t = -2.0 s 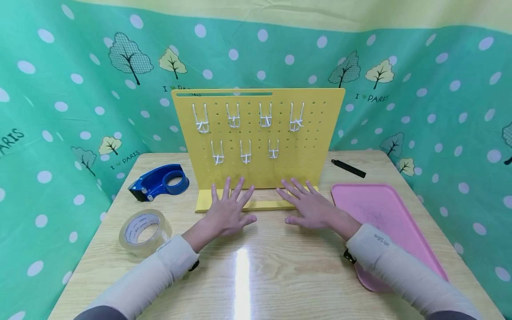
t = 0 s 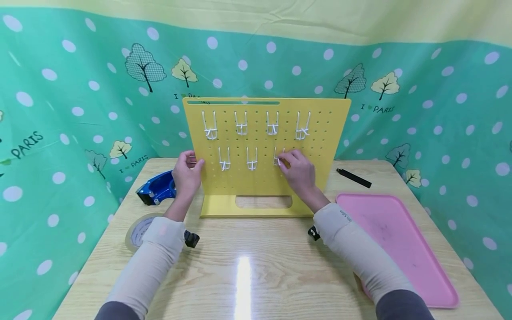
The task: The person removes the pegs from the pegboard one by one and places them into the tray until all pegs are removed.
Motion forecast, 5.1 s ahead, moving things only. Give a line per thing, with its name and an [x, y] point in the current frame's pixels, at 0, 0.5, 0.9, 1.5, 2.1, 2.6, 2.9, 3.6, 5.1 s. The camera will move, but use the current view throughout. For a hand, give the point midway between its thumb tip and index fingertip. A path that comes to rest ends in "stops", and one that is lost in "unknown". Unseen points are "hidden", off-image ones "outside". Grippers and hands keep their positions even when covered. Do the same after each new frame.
white wire peg hook: [279, 158] [279, 158] [286, 168] [334, 193] [349, 204] stops
right hand: [276, 158] [277, 158] [283, 169] [333, 194] [348, 206] [354, 196] [347, 181] [280, 170] [247, 164]

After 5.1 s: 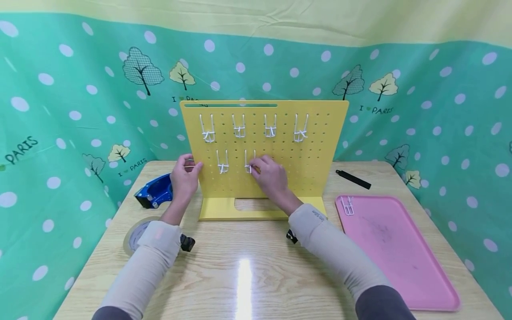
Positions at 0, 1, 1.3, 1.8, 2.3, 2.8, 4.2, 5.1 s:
white wire peg hook: [250, 164] [290, 169] [321, 172] [359, 185] [363, 205] [364, 209] hidden [364, 211]
right hand: [245, 166] [286, 172] [317, 174] [357, 187] [363, 207] [362, 212] [300, 172] [227, 170]

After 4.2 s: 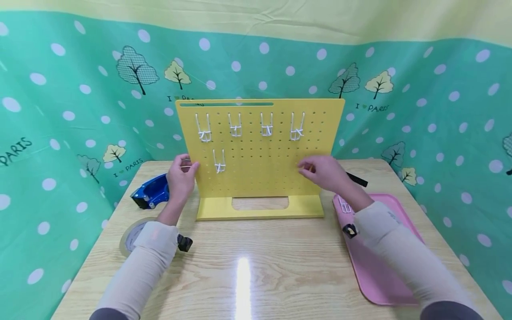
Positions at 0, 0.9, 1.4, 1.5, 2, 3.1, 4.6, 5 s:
white wire peg hook: [220, 164] [220, 164] [219, 164] [219, 164] [218, 163] [255, 172] [356, 174] [373, 187]
right hand: [297, 171] [224, 169] [215, 167] [215, 167] [213, 167] [252, 175] [356, 177] [372, 189]

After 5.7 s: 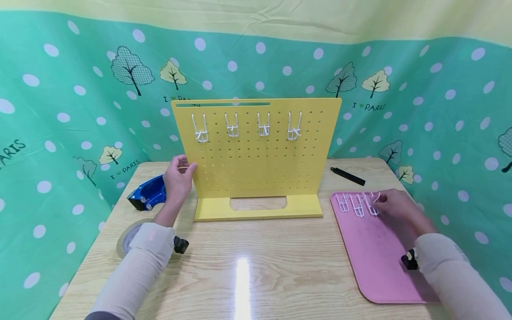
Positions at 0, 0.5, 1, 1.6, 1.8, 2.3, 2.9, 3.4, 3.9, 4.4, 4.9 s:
white wire peg hook: [294, 129] [294, 129] [294, 129] [294, 129] [294, 129] [294, 129] [293, 130] [294, 130] [303, 131] [333, 146] [362, 161]
right hand: [373, 208] [373, 208] [376, 182] [337, 152] [323, 144] [300, 131] [292, 129] [293, 129] [302, 134] [332, 147] [362, 164]

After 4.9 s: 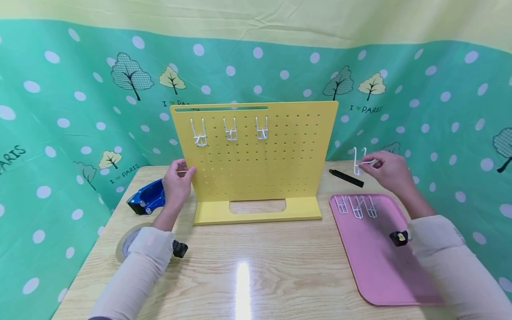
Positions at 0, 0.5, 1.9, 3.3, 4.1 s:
white wire peg hook: [359, 163] [382, 191] [386, 208] stops
right hand: [360, 165] [382, 193] [388, 210] [370, 166] [301, 141]

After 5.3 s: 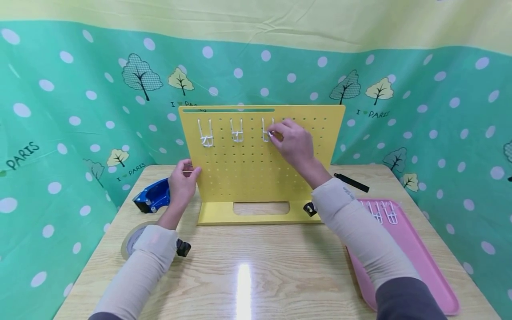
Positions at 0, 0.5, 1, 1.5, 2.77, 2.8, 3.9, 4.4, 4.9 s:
white wire peg hook: [267, 132] [275, 137] [306, 159] [332, 183] [354, 234] stops
right hand: [266, 131] [274, 137] [306, 160] [332, 185] [353, 235] [353, 235] [359, 211] [328, 182] [281, 156]

